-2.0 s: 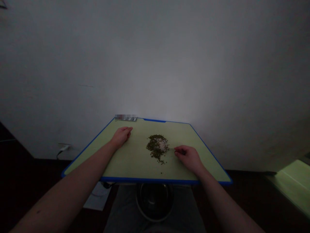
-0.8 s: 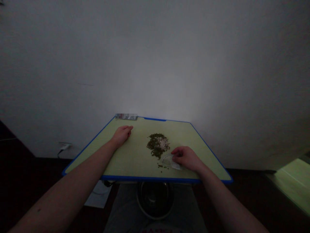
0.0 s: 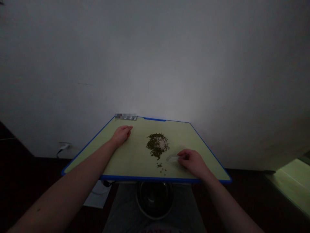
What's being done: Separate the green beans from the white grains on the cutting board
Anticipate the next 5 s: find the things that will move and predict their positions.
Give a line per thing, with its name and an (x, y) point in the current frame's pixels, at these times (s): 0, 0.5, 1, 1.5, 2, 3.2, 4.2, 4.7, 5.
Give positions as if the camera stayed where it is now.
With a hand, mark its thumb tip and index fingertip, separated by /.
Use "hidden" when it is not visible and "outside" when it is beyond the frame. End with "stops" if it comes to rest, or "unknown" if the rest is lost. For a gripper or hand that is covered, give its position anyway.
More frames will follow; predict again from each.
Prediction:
clear plastic protractor: (175, 160) (175, 155) (180, 153) (171, 158) (188, 147) (167, 154) (173, 165) (172, 174) (168, 162)
right hand: (180, 160)/(178, 156) (180, 156)/(179, 153) (184, 154)/(183, 151) (177, 158)/(175, 155) (191, 148)/(191, 146) (170, 155)/(167, 152) (176, 163)/(174, 159) (175, 171)/(172, 167) (173, 163)/(170, 159)

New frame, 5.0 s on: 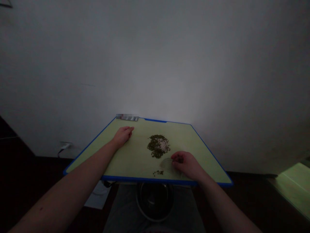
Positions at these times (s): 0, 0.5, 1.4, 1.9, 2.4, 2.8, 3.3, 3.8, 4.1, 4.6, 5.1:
clear plastic protractor: (169, 164) (173, 177) (169, 175) (155, 164) (161, 172) (170, 167) (168, 151) (171, 157) (170, 160) (167, 154) (170, 163)
right hand: (174, 164)/(172, 160) (177, 175)/(174, 170) (174, 174)/(171, 169) (161, 163)/(158, 158) (166, 170)/(163, 166) (175, 167)/(173, 163) (172, 154)/(171, 151) (174, 156)/(173, 153) (175, 161)/(174, 158) (170, 157)/(168, 153) (174, 164)/(173, 160)

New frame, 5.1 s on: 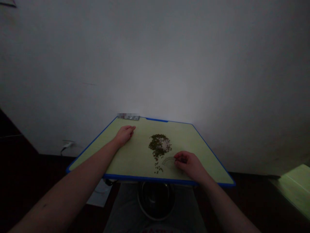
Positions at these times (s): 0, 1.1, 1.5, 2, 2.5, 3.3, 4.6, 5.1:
clear plastic protractor: (171, 162) (169, 164) (180, 157) (170, 160) (168, 165) (166, 163) (168, 157) (171, 155)
right hand: (175, 163)/(174, 159) (175, 164)/(173, 160) (184, 157)/(183, 155) (175, 160)/(174, 157) (173, 164)/(171, 160) (171, 164)/(169, 160) (173, 159)/(172, 155) (176, 157)/(174, 154)

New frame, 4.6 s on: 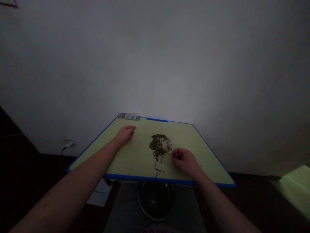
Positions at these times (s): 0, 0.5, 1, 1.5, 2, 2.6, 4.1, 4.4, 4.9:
clear plastic protractor: (169, 157) (171, 155) (172, 151) (168, 157) (171, 159) (169, 158) (163, 160) (167, 158) (168, 161)
right hand: (173, 159)/(172, 156) (176, 157)/(174, 154) (175, 152)/(174, 149) (173, 158)/(172, 155) (176, 159)/(175, 157) (175, 159)/(173, 156) (168, 161)/(166, 158) (172, 160)/(170, 156) (173, 161)/(171, 158)

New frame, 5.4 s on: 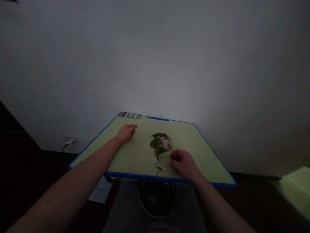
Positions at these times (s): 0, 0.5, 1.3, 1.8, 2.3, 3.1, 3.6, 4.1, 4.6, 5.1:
clear plastic protractor: (167, 159) (168, 156) (167, 155) (163, 154) (170, 157) (176, 157) (172, 157) (170, 157) (177, 156) (184, 153)
right hand: (172, 160)/(170, 157) (174, 157)/(172, 154) (172, 157)/(170, 154) (168, 156)/(166, 153) (176, 158)/(174, 155) (180, 159)/(179, 155) (178, 159)/(176, 156) (176, 159)/(174, 156) (183, 158)/(181, 155) (189, 156)/(187, 153)

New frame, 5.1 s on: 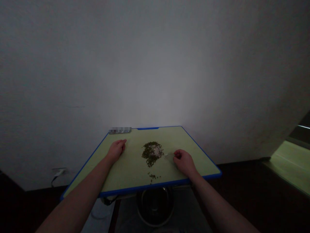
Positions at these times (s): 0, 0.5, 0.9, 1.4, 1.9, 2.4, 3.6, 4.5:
clear plastic protractor: (171, 157) (166, 162) (170, 157) (174, 155) (167, 158) (169, 155) (171, 159) (156, 157)
right hand: (175, 157)/(174, 155) (171, 159)/(169, 156) (174, 157)/(172, 155) (178, 155)/(177, 152) (171, 158)/(170, 155) (174, 155)/(173, 152) (176, 160)/(173, 156) (162, 157)/(157, 157)

